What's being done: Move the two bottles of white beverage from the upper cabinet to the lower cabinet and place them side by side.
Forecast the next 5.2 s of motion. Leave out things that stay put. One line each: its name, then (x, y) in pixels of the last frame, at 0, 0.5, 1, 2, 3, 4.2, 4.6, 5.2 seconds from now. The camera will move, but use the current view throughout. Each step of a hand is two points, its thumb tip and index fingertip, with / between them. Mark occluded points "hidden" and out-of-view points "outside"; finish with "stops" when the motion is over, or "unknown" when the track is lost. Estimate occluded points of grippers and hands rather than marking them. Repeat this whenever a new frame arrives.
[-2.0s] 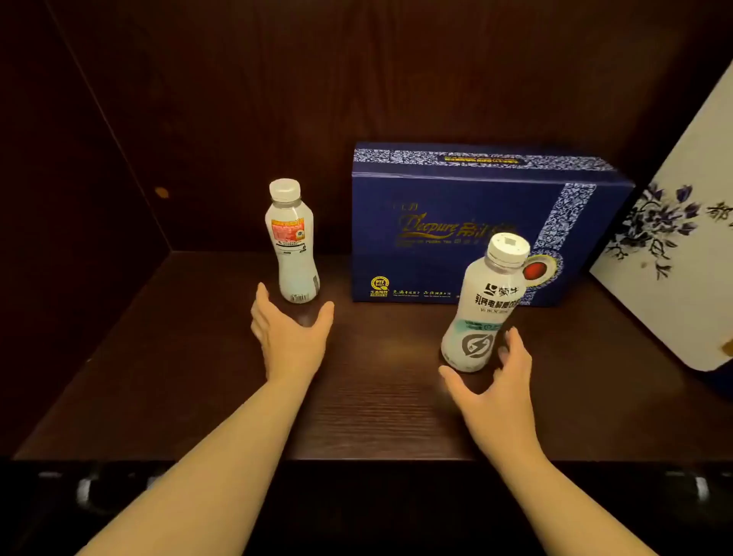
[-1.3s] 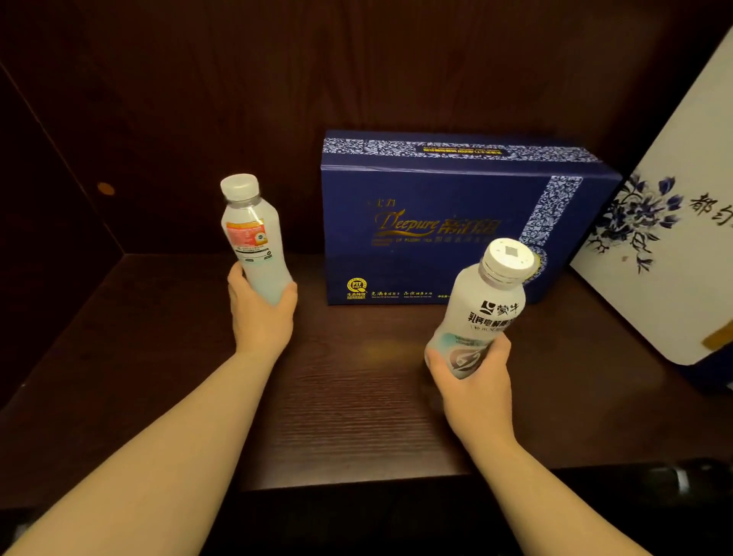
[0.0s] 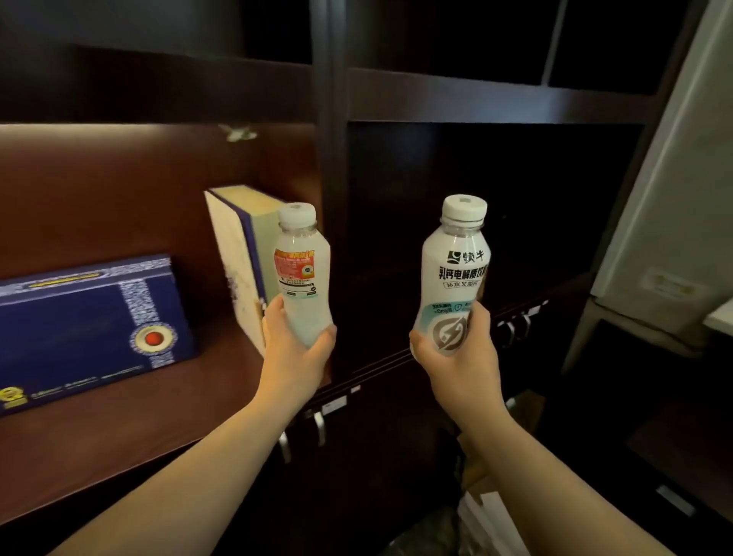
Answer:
white beverage bottle: (302, 279) (402, 251) (402, 268) (409, 293) (414, 293) (417, 293) (428, 289) (428, 290)
white beverage bottle: (454, 279) (495, 263) (451, 274) (443, 287) stops
left hand: (334, 326)/(300, 292) (420, 287)/(389, 259) (415, 297)/(390, 279) (424, 316)/(392, 302) (428, 317)/(393, 300) (432, 321)/(407, 307) (443, 318)/(416, 304) (441, 318)/(413, 304)
right hand: (411, 335)/(452, 299) (463, 303)/(495, 275) (434, 301)/(450, 284) (434, 314)/(443, 294) (434, 314)/(442, 296) (437, 320)/(443, 295) stops

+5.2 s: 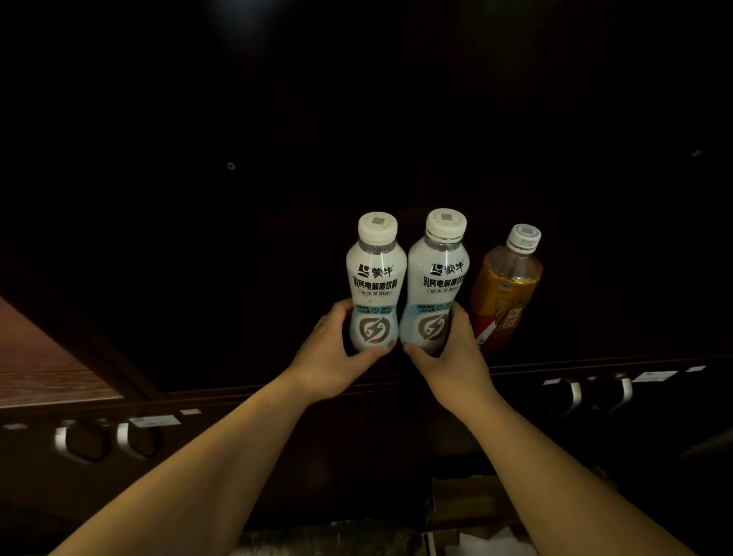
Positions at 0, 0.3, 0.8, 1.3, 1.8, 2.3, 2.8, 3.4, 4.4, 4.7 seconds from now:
white beverage bottle: (376, 284) (377, 284) (378, 284) (381, 283) (384, 281) (390, 284) stops
left hand: (390, 346)/(359, 296) (392, 346)/(359, 295) (393, 347)/(361, 296) (399, 344)/(370, 296) (399, 344)/(369, 295) (405, 349)/(374, 298) (406, 353)/(373, 301) (406, 351)/(372, 299) (383, 356)/(346, 305) (281, 375)/(271, 323)
right hand: (404, 348)/(435, 296) (405, 352)/(438, 300) (473, 378)/(515, 347) (460, 338)/(510, 295) (449, 343)/(495, 305) (457, 346)/(503, 308) (458, 346)/(500, 309) (460, 349)/(505, 311) (465, 367)/(523, 322) (417, 413)/(468, 369)

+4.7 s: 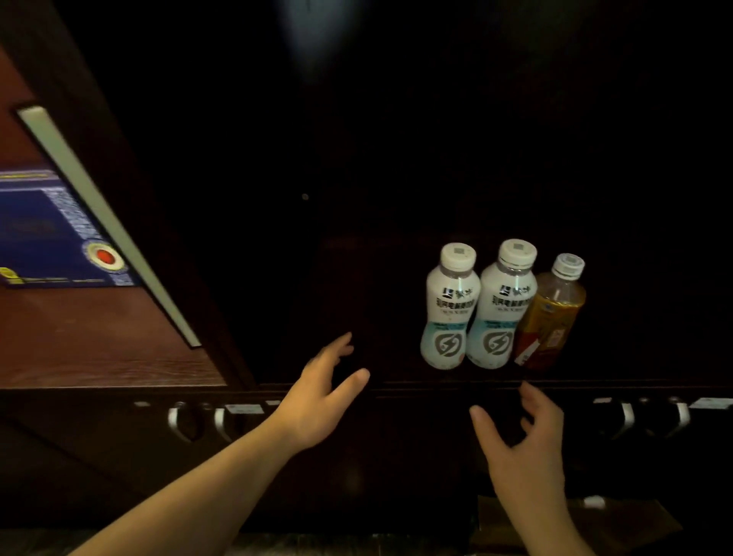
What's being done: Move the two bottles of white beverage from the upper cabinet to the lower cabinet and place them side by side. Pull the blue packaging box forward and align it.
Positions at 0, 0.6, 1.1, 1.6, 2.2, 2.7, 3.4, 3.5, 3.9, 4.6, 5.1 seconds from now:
blue packaging box: (48, 233) (48, 233) (48, 233) (46, 230) (36, 236) outside outside outside outside outside outside
left hand: (364, 371)/(348, 330) outside outside outside outside outside outside outside outside outside outside
right hand: (476, 412)/(520, 379) outside/(37, 319) outside/(41, 189) (104, 178)/(136, 183) (100, 187)/(92, 182) (8, 209)/(3, 200) outside outside outside/(39, 329) outside/(23, 335) outside/(19, 338)

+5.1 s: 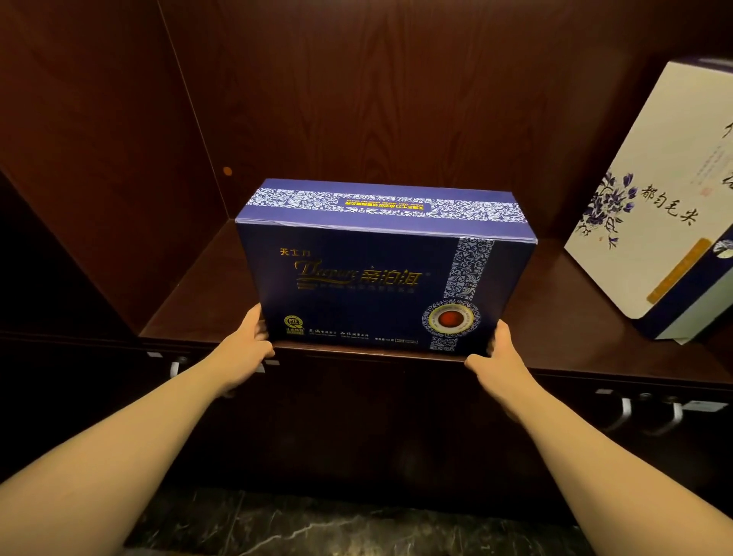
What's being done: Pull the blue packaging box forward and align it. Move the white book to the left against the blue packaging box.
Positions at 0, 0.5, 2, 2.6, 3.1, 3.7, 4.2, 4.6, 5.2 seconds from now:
white book-shaped box with blue flowers: (669, 203) (669, 203) (669, 203) (669, 203) (669, 203) (651, 223) (654, 222) (670, 221) (661, 250)
left hand: (265, 352)/(264, 299) (267, 354)/(263, 301) (265, 354)/(262, 302) (246, 198)/(239, 165) (570, 104)/(572, 87) (673, 63)/(642, 83) (683, 74)/(663, 77) (687, 52)/(663, 52) (646, 101)/(619, 112)
right hand: (466, 362)/(480, 315) (464, 361)/(481, 315) (463, 361)/(481, 317) (523, 284)/(548, 255) outside outside outside outside outside

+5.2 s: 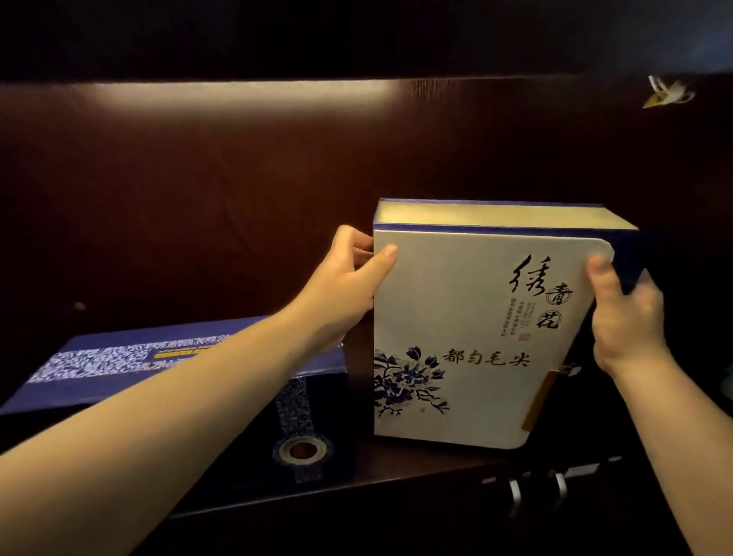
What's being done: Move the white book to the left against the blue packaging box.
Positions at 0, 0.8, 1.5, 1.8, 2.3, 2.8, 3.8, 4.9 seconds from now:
white book-shaped box with blue flowers: (487, 338) (476, 343) (470, 341) (466, 342) (465, 340) (465, 338) (474, 321) (476, 321)
left hand: (391, 244)/(381, 250) (396, 309)/(358, 243) (383, 315)/(358, 253) (375, 317)/(351, 257) (374, 320)/(350, 259) (366, 336)/(342, 259) (289, 390)/(308, 303) (298, 386)/(302, 316)
right hand: (606, 245)/(607, 239) (572, 278)/(581, 262) (546, 327)/(540, 321) (542, 329)/(534, 324) (539, 327)/(533, 323) (544, 332)/(536, 324) (526, 363)/(513, 352) (529, 371)/(526, 365)

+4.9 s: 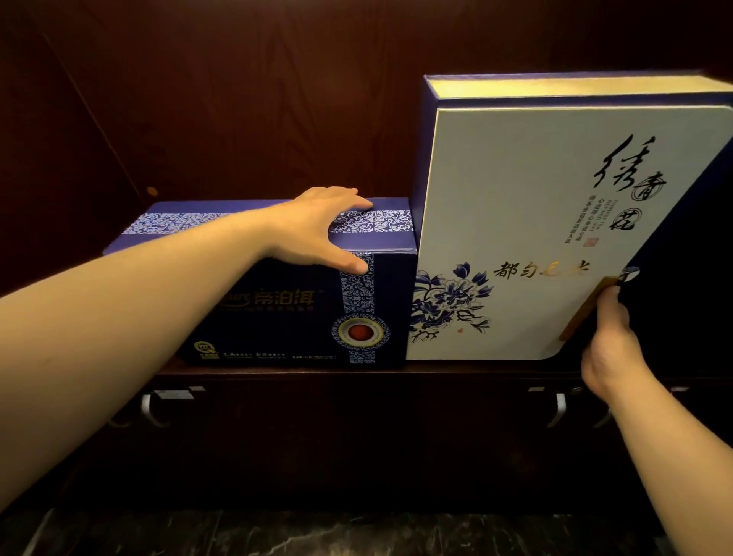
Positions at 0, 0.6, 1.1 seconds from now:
left hand: (365, 264)/(370, 200) (161, 248)/(135, 251) (160, 247)/(142, 256)
right hand: (616, 278)/(604, 281) (578, 295)/(607, 302) (563, 298)/(607, 311)

